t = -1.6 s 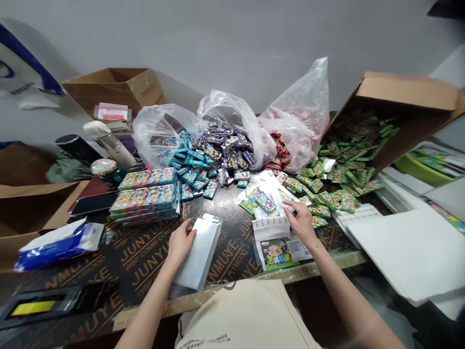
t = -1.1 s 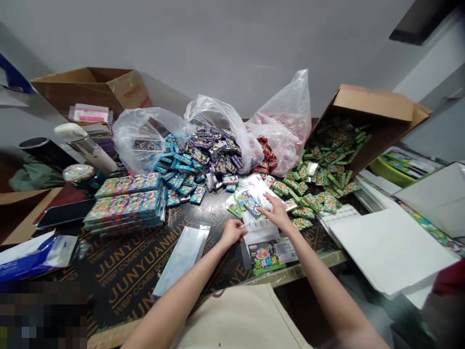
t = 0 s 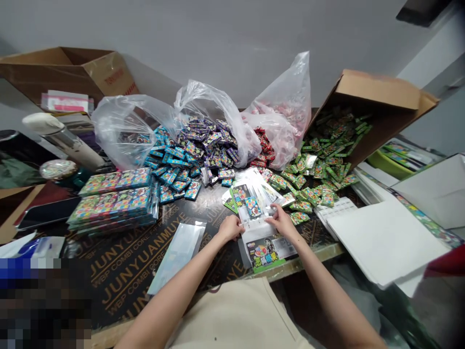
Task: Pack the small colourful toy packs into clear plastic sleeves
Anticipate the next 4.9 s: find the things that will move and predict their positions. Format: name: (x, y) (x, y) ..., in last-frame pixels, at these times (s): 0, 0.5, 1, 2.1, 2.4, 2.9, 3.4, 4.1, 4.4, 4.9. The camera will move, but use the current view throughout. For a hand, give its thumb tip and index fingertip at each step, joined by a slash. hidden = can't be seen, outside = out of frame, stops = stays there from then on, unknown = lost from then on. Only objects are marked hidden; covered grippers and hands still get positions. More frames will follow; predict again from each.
clear plastic sleeve with printed card: (177, 257) (180, 266) (177, 266) (164, 232) (172, 242) (183, 270) (184, 271) (196, 243) (205, 239) (210, 254)
left hand: (245, 232)/(242, 231) (182, 260)/(166, 249) (191, 269)/(173, 241) (187, 262)/(137, 224) (168, 241)/(165, 215) (187, 259)/(205, 242) (189, 251)/(199, 240) (192, 244)/(190, 235) (198, 250)/(195, 239) (201, 248)/(201, 236)
right hand: (267, 218)/(269, 206) (222, 236)/(221, 229) (201, 243)/(206, 229) (189, 252)/(192, 254) (186, 263)/(190, 274) (196, 244)/(205, 234) (200, 228)/(201, 211) (199, 249)/(201, 244) (209, 233)/(209, 231) (209, 228)/(209, 228)

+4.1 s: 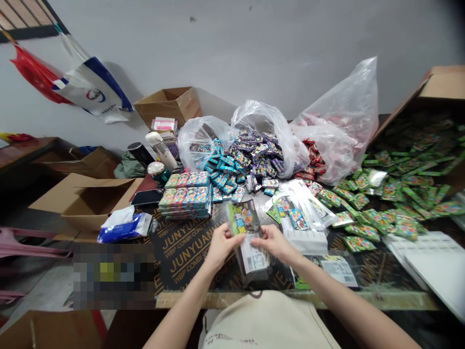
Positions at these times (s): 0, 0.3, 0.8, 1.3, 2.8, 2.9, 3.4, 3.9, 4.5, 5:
clear plastic sleeve with printed card: (248, 238) (256, 237) (260, 251) (257, 239) (262, 258) (261, 260) (236, 244) (228, 248) (236, 245) (234, 241)
blue toy pack: (298, 219) (298, 219) (298, 219) (298, 219) (298, 219) (298, 219) (288, 212) (249, 230) (267, 244) hidden
left hand: (246, 238)/(243, 230) (251, 245)/(246, 236) (253, 244)/(251, 234) (244, 224)/(247, 217) (255, 234)/(258, 235) (256, 234)/(256, 235) (210, 235)/(204, 231) (248, 233)/(249, 233) (246, 263)/(246, 224) (244, 258)/(235, 219)
right hand: (251, 244)/(251, 241) (260, 232)/(258, 231) (260, 227)/(259, 228) (271, 211)/(259, 213) (266, 231)/(262, 230) (270, 233)/(264, 229) (289, 220)/(288, 202) (253, 249)/(251, 216) (271, 259)/(265, 224) (256, 244)/(253, 222)

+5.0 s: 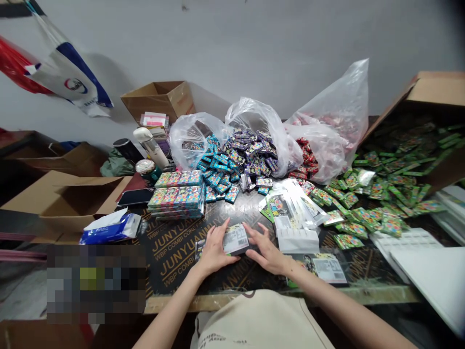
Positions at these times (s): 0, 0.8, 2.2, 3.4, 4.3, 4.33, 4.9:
clear plastic sleeve with printed card: (227, 242) (212, 253) (220, 249) (211, 254) (216, 253) (216, 253) (219, 249)
red toy pack: hidden hidden hidden (247, 224) (255, 226) (256, 224) (251, 240)
left hand: (237, 258)/(229, 219) (243, 234)/(242, 236) (233, 255)/(232, 230) (247, 230)/(249, 235) (241, 243)/(236, 226) (243, 248)/(234, 224) (234, 263)/(229, 221)
right hand: (250, 245)/(246, 223) (243, 235)/(241, 214) (309, 194)/(317, 177) (251, 240)/(252, 206) (258, 239)/(256, 213) (258, 237)/(257, 212) (258, 250)/(255, 223)

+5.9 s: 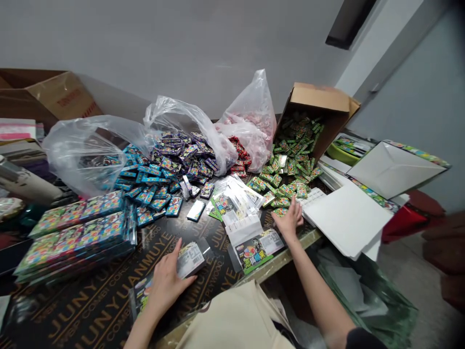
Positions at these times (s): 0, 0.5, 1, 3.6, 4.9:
clear plastic sleeve with printed card: (169, 278) (159, 288) (159, 288) (179, 262) (198, 274)
green toy pack: (281, 212) (222, 229) (197, 261) hidden hidden
left hand: (193, 271)/(180, 239) (212, 246)/(204, 228) (190, 248)/(182, 233) (176, 240)/(174, 238) (185, 248)/(196, 239)
right hand: (269, 213)/(287, 198) (223, 241)/(228, 207) (205, 276)/(192, 244) (185, 244)/(185, 243) (241, 222)/(241, 221)

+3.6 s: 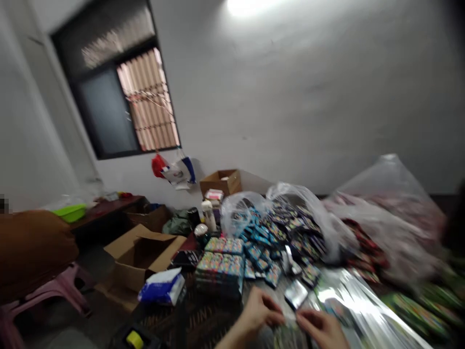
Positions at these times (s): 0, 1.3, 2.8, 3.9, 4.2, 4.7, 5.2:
clear plastic sleeve with printed card: (285, 336) outside outside outside (276, 343) outside outside
left hand: (286, 305)/(283, 303) (294, 323)/(305, 321) (293, 329)/(294, 335) outside outside (288, 320)/(284, 314) (283, 316)/(277, 321)
right hand: (295, 315)/(294, 315) outside (312, 312)/(319, 322) outside outside (347, 348)/(340, 347) (295, 318)/(297, 302)

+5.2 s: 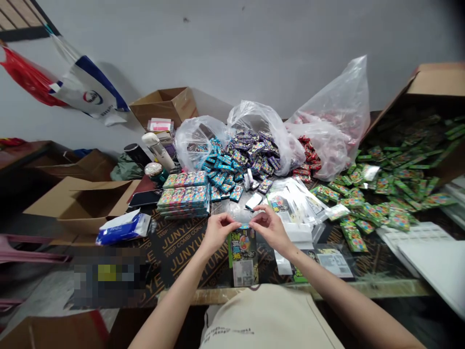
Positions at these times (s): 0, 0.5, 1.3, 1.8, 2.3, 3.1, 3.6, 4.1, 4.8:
clear plastic sleeve with printed card: (243, 256) (241, 256) (238, 259) (214, 215) (185, 227) stops
clear plastic sleeve with printed card: hidden hidden hidden hidden hidden (289, 188) (296, 184) (244, 233) (241, 257)
left hand: (242, 224)/(237, 228) (239, 232)/(243, 235) (241, 233)/(236, 236) (209, 230)/(212, 218) (196, 238)/(204, 227) (235, 218)/(230, 206) (233, 229)/(231, 218) (236, 218)/(256, 215) (246, 235)/(251, 228)
right hand: (251, 223)/(254, 212) (256, 224)/(254, 216) (238, 228)/(245, 228) (262, 215)/(260, 208) (280, 208)/(292, 194) (290, 179)/(295, 169) (302, 186)/(300, 183) (249, 227)/(262, 201) (249, 235)/(247, 211)

